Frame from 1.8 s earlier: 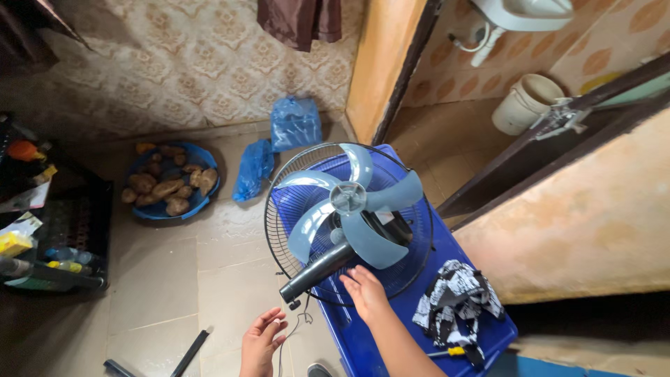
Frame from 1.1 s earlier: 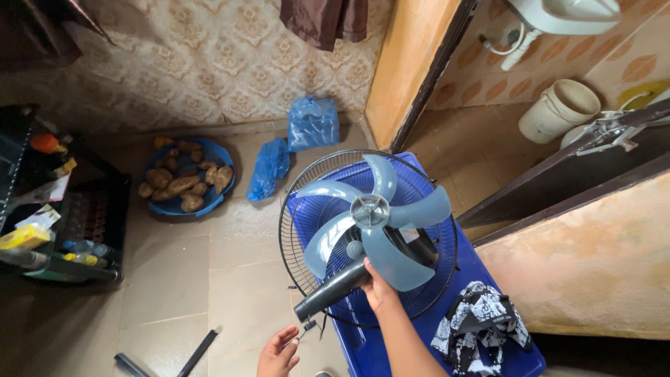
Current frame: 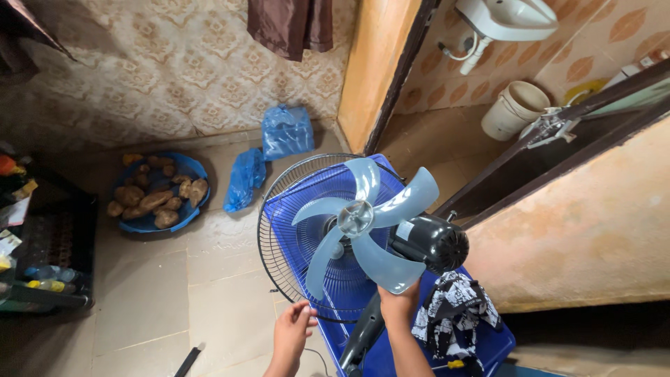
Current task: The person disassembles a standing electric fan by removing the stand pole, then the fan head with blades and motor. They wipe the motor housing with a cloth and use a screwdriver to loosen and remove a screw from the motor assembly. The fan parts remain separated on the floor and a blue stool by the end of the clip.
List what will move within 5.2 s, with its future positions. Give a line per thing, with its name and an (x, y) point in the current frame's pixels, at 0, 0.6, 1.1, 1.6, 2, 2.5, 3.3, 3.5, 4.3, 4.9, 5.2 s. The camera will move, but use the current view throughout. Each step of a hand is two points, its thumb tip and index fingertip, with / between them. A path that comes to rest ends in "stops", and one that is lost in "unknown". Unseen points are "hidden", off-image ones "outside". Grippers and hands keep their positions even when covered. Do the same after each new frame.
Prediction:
black fan motor with neck: (412, 264) (422, 274) (437, 281) (416, 268) (393, 267) (273, 322) outside outside (222, 342) (277, 314) (272, 323)
translucent blue fan blade: (355, 218) (343, 200) (341, 229) (349, 235) (342, 268) stops
black and white patterned cloth: (455, 312) (455, 312) (455, 312) (455, 312) (455, 312) (455, 312) (455, 312) (455, 312) (455, 312) (451, 319) (428, 315)
left hand: (307, 308)/(309, 304) (297, 275)/(296, 270) (294, 284)/(292, 280) (313, 285)/(299, 280) (304, 306)/(308, 304) outside outside outside outside outside outside
right hand: (378, 277)/(400, 267) (394, 291)/(411, 278) (414, 296)/(425, 284) (399, 292)/(406, 274) (381, 291)/(384, 269) (282, 310)/(266, 303) outside outside outside/(382, 367) (455, 315)/(462, 304) (445, 322)/(444, 296)

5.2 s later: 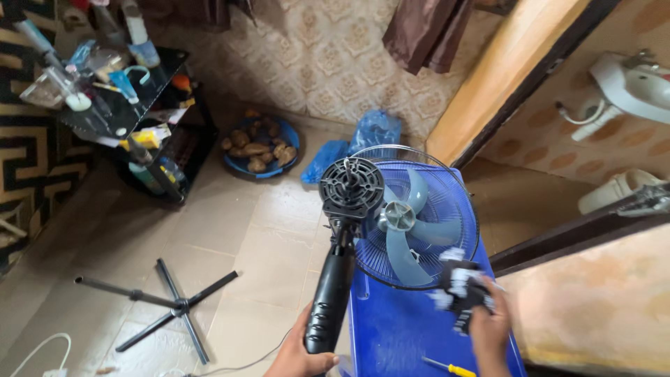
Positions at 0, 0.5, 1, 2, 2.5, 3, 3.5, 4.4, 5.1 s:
black fan motor with neck: (344, 228) (386, 240) (376, 254) (336, 233) (287, 228) (233, 237) (197, 235) (211, 253) (263, 290)
black and white patterned cloth: (462, 288) (346, 286) (335, 295) (325, 305) (314, 315) (345, 304) (359, 321) (379, 301) (279, 238)
left hand: (334, 360)/(319, 300) (334, 372)/(333, 306) outside/(328, 319) (318, 254)/(315, 241) (294, 232)/(299, 228) (241, 233)/(253, 233) (197, 223)/(215, 221) (231, 256)/(225, 250) (274, 316)/(268, 304)
right hand: (475, 301)/(482, 280) (367, 269)/(365, 259) (358, 286)/(348, 266) (330, 326)/(326, 281) (321, 331)/(314, 277) (354, 300)/(348, 284) (381, 313)/(362, 303) (395, 296)/(381, 286) (285, 249)/(284, 228)

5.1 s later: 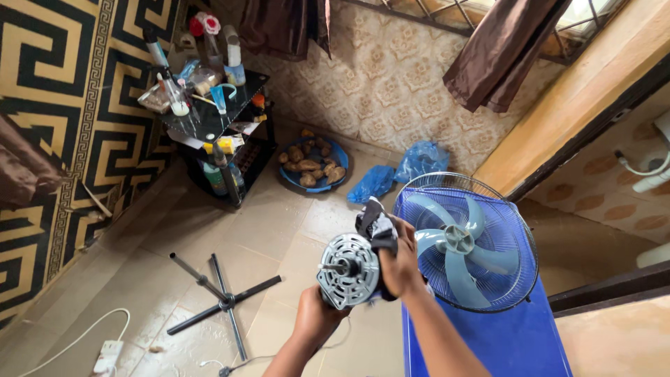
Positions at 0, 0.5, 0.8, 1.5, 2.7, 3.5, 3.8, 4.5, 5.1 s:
black fan motor with neck: (343, 281) (346, 287) (348, 309) (341, 308) (313, 294) (322, 289) (313, 281) (322, 294) (313, 294)
black and white patterned cloth: (378, 230) (397, 251) (372, 261) (388, 263) (365, 281) (352, 275) (373, 285) (372, 271) (367, 292)
left hand: (353, 305)/(346, 294) (349, 307)/(341, 290) (339, 310)/(337, 302) (338, 316)/(335, 305) (319, 313)/(317, 301) (324, 308)/(325, 290) (321, 297)/(318, 287) (330, 309)/(328, 300) (321, 307)/(322, 300)
right hand: (380, 241)/(377, 224) (394, 272)/(391, 259) (382, 269)/(373, 277) (396, 262)/(388, 266) (368, 278)/(373, 240) (348, 286)/(355, 268) (377, 291)/(390, 270) (376, 234)/(357, 231) (364, 263)/(356, 262)

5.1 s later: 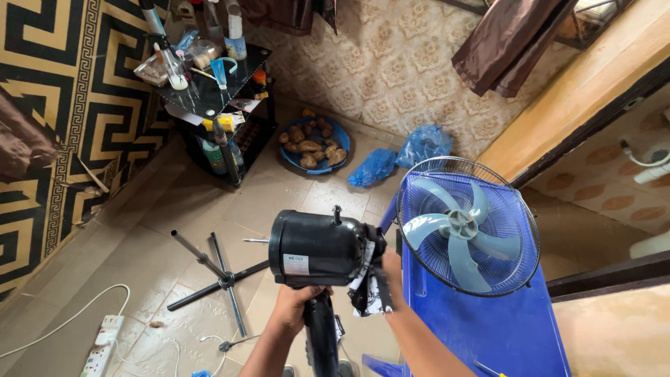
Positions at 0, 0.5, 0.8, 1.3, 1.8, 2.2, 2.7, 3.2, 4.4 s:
black fan motor with neck: (314, 274) (297, 270) (303, 269) (326, 257) (320, 241) (322, 246) (324, 247) (330, 261) (267, 294)
black and white patterned cloth: (370, 274) (378, 257) (385, 258) (364, 234) (321, 274) (334, 313) (484, 324) (478, 310) (478, 310)
left hand: (322, 288)/(323, 280) (307, 279)/(304, 271) (313, 279)/(309, 271) (337, 266)/(335, 259) (289, 256)/(327, 250) (294, 263)/(326, 251) (333, 261)/(330, 258) (335, 284)/(330, 272) (261, 321)/(260, 297)
right hand: (366, 246)/(358, 244) (401, 249)/(391, 234) (411, 248)/(397, 241) (362, 258)/(366, 229) (332, 295)/(321, 273) (358, 338)/(336, 319) (476, 317)/(496, 303) (370, 269)/(382, 210) (292, 267)/(294, 239)

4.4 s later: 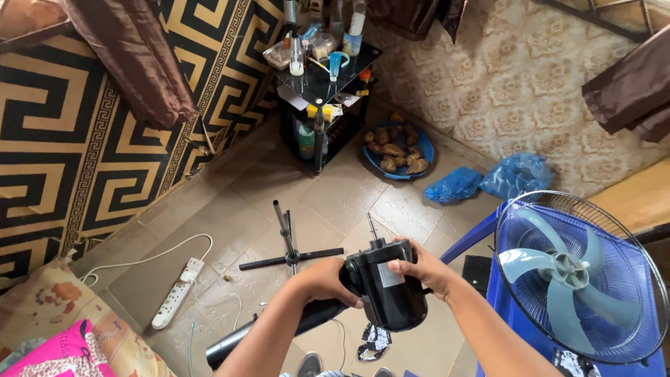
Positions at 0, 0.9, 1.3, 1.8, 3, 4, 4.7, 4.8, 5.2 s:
black fan motor with neck: (361, 285) (335, 261) (335, 273) (339, 284) (335, 286) (338, 262) (338, 268) (340, 268) (401, 314)
left hand: (354, 308)/(352, 286) (283, 269)/(292, 253) (296, 291)/(284, 254) (294, 309)/(290, 262) (296, 290)/(290, 253) (281, 263)/(295, 245) (304, 260)/(304, 250) (307, 261)/(308, 253) (372, 299)/(371, 293)
right hand: (394, 268)/(391, 241) (386, 265)/(382, 249) (380, 308)/(403, 239) (376, 330)/(419, 253) (384, 308)/(418, 283) (368, 309)/(412, 239) (388, 266)/(381, 260) (389, 272)/(385, 260) (452, 335)/(442, 322)

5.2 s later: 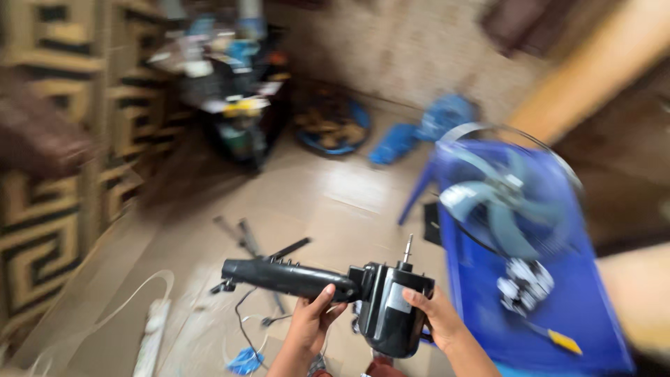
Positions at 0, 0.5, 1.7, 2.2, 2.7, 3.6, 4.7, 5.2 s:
black fan motor with neck: (360, 291) (503, 337) (520, 320) (515, 313) (515, 313) (515, 314) stops
yellow-handled screwdriver: (555, 337) (555, 337) hidden (576, 340) outside (551, 331) (536, 325) (535, 333)
left hand: (330, 289)/(329, 282) (460, 307)/(469, 316) (483, 317)/(491, 338) (477, 342)/(473, 348) (455, 330)/(453, 336) (489, 334)/(485, 318) (472, 335)/(472, 295) (469, 338)/(456, 298)
right hand: (408, 293)/(399, 282) (561, 357)/(543, 345) (557, 309)/(552, 305) (558, 355)/(564, 345) outside (552, 333)/(552, 330) (542, 333)/(546, 339) (536, 338)/(544, 359)

